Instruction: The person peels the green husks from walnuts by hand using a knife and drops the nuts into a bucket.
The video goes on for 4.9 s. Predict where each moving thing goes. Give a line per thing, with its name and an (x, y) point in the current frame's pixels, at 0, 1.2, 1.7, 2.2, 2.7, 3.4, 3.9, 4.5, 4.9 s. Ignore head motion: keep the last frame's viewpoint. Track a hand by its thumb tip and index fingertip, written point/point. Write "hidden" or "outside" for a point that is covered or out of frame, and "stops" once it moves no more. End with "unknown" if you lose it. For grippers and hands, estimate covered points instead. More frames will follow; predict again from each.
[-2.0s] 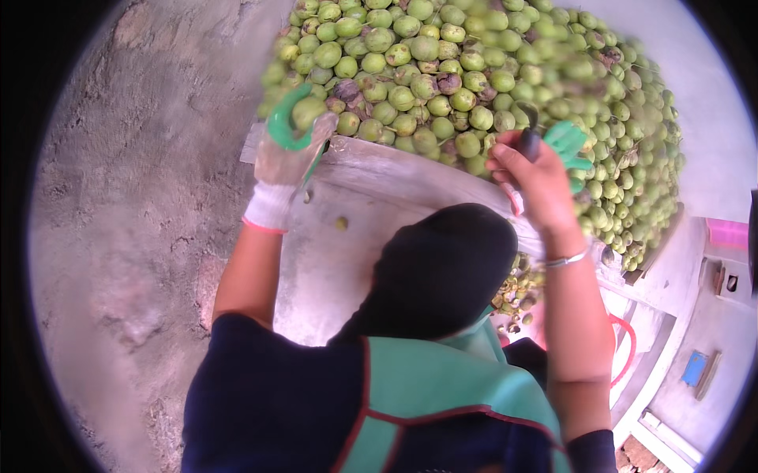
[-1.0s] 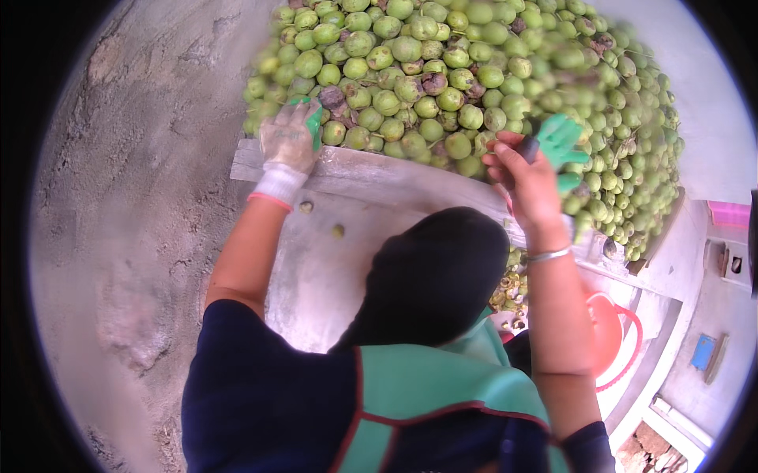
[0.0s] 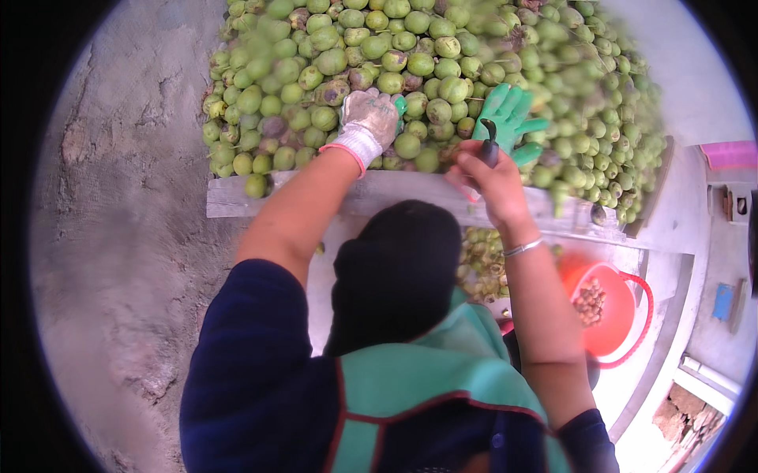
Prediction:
small curved knife with dark handle: (489, 145) (586, 279) (567, 272) (573, 268) (583, 281) (561, 261) (572, 258) (572, 262) (589, 273)
green walnut: hidden (561, 234) (544, 228) (550, 233) (572, 247) (558, 235) (562, 246) hidden hidden
left hand: (390, 122)/(389, 104) (572, 216)/(575, 232) (553, 217)/(550, 223) (552, 238)/(551, 228) (582, 236)/(583, 239) (567, 226)/(568, 229) (568, 235)/(570, 240) (562, 249)/(565, 240) (556, 248)/(552, 237)
right hand: (462, 153)/(463, 146) (579, 290)/(589, 284) (562, 281)/(573, 278) (568, 275)/(566, 269) (580, 287)/(578, 282) (553, 268)/(559, 269) (568, 264)/(567, 265) (557, 262)/(565, 271) (573, 268)/(575, 274)

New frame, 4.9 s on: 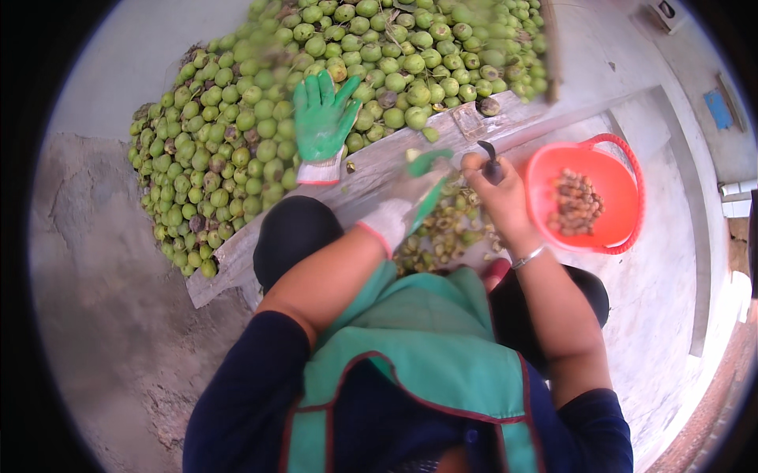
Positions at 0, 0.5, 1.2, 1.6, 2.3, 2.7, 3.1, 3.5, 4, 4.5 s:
small curved knife with dark handle: (491, 164) (522, 158) (316, 93) (299, 101) (417, 139) (447, 166) (435, 157) (441, 157) (459, 168) (454, 179)
green walnut with dark patch: hidden hidden (229, 134) (229, 134) (366, 119) (423, 142) (415, 138) (418, 153) (423, 164) (414, 162)
left hand: (444, 167)/(444, 161) (462, 180)/(456, 170) (274, 117)/(291, 105) (261, 121)/(278, 112) (358, 112)/(380, 96) (418, 124)/(449, 132) (410, 123)/(431, 120) (405, 134)/(434, 139) (414, 137)/(441, 146) (416, 135)/(441, 147)
right hand: (466, 172)/(478, 176) (502, 159)/(497, 160) (300, 114)/(306, 110) (292, 118)/(303, 104) (404, 152)/(418, 139) (436, 174)/(453, 177) (427, 160)/(439, 172) (444, 156)/(436, 183) (451, 171)/(458, 171) (447, 186)/(455, 180)

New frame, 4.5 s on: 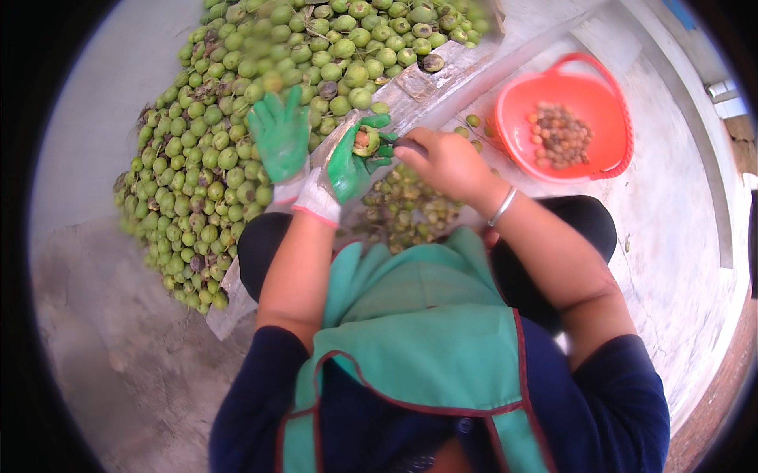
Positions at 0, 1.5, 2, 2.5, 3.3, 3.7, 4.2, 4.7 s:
small curved knife with dark handle: (405, 144) (396, 141) (398, 133) (393, 151) (387, 160) (397, 146) (387, 155) (377, 138)
left hand: (356, 115)/(387, 118) (350, 115)/(380, 123) (347, 111)/(373, 118) (350, 116)/(381, 121) (361, 122)/(372, 126) (342, 114)/(371, 116) (343, 125)/(377, 129) (346, 113)/(374, 110)
right hand: (399, 153)/(409, 145) (393, 150)/(407, 153) (400, 142)/(411, 145) (390, 167)/(410, 152) (384, 169)/(406, 161) (393, 156)/(411, 150) (379, 167)/(401, 158) (377, 146)/(390, 151)

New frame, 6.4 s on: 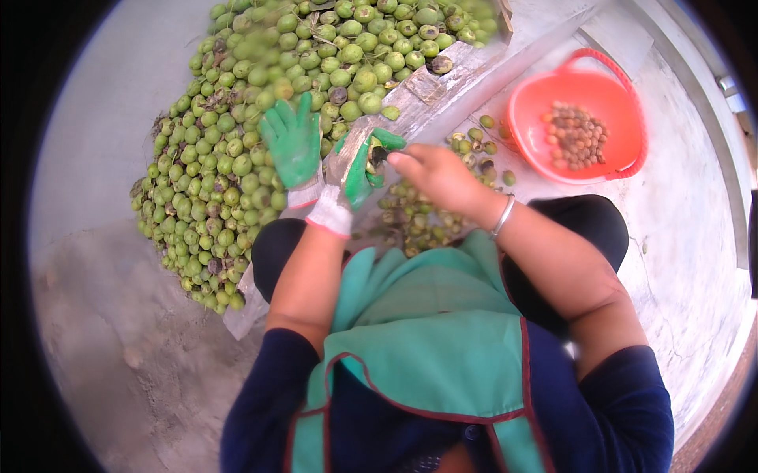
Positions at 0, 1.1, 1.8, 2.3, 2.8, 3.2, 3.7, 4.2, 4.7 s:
small curved knife with dark handle: (384, 155) (400, 161) (406, 134) (396, 155) (391, 155) (409, 141) (402, 139) (399, 151) (400, 146)
green walnut with dark patch: (373, 154) (371, 145) (368, 139) (375, 139) (374, 142) (381, 134) (380, 137) (377, 145) (375, 144)
left hand: (374, 141)/(387, 134) (370, 131)/(395, 131) (353, 121)/(390, 118) (360, 126)/(398, 121) (365, 131)/(392, 128) (378, 133)/(396, 120) (366, 124)/(379, 122) (359, 121)/(377, 128) (354, 123)/(378, 128)
right hand: (389, 162)/(403, 164) (398, 175)/(416, 162) (404, 145)/(419, 151) (398, 172)/(415, 159) (388, 167)/(409, 159) (404, 150)/(421, 142) (402, 145)/(421, 153) (397, 159)/(418, 153) (397, 160)/(417, 154)

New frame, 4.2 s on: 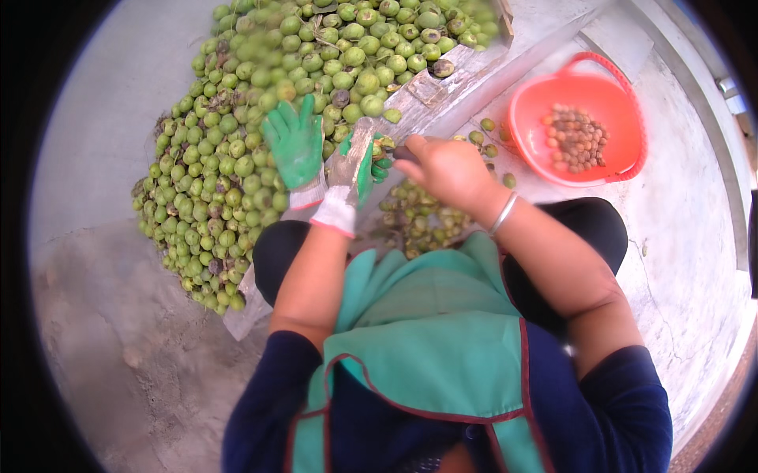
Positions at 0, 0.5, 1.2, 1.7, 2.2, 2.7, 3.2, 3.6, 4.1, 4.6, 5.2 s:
small curved knife with dark handle: (402, 153) (403, 147) (404, 152) (406, 160) (407, 133) (410, 155) (409, 146) (425, 142) (548, 117) (419, 112) (367, 84)
green walnut with dark patch: (380, 147) (378, 145) (379, 155) (384, 156) (373, 144) (379, 148) (377, 146) (400, 154) hidden hidden hidden
left hand: (363, 123)/(380, 129) (357, 124)/(381, 129) (371, 137)/(381, 138) (380, 141)/(383, 140) (361, 120)/(382, 123) (359, 129)/(389, 136) (365, 131)/(388, 128) (391, 137)/(409, 134) (465, 126)/(475, 131) (363, 113)/(384, 113) (299, 86)/(317, 84)
right hand: (400, 161)/(421, 154) (399, 161)/(420, 156) (404, 160)/(420, 160) (403, 162)/(421, 166) (415, 137)/(420, 157) (411, 140)/(406, 171) (405, 149)/(426, 154) (411, 155)/(430, 143) (530, 122)/(541, 113) (418, 123)/(428, 114) (348, 102)/(362, 99)

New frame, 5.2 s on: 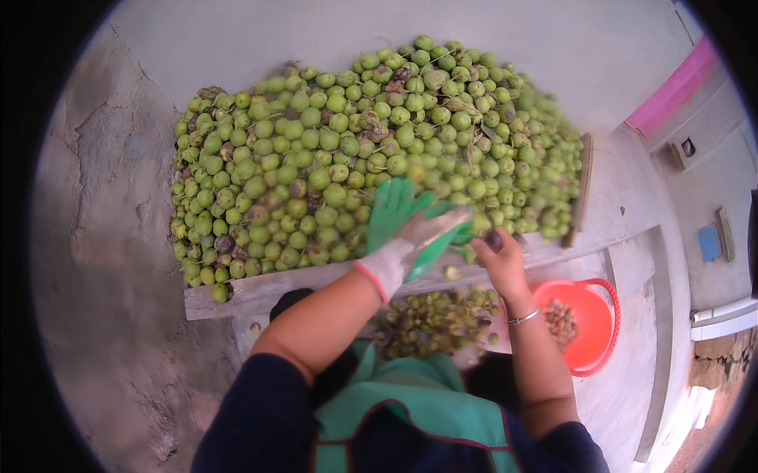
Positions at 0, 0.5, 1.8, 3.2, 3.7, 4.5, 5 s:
small curved knife with dark handle: (493, 239) (401, 137) (343, 146) (531, 276) (518, 288) (509, 293) (527, 297)
green walnut: hidden hidden hidden (502, 277) hidden hidden (490, 296)
left hand: (465, 208)/(462, 206) (376, 135)/(386, 137) (189, 159)/(180, 168) (499, 260)/(509, 268) (491, 288)/(498, 274) (480, 290)/(483, 273) (495, 274)/(510, 283)
right hand: (471, 239)/(480, 244) (388, 148)/(390, 141) (327, 155)/(329, 148) (505, 277)/(517, 263) (507, 291)/(501, 280) (494, 305)/(494, 289) (512, 303)/(509, 291)

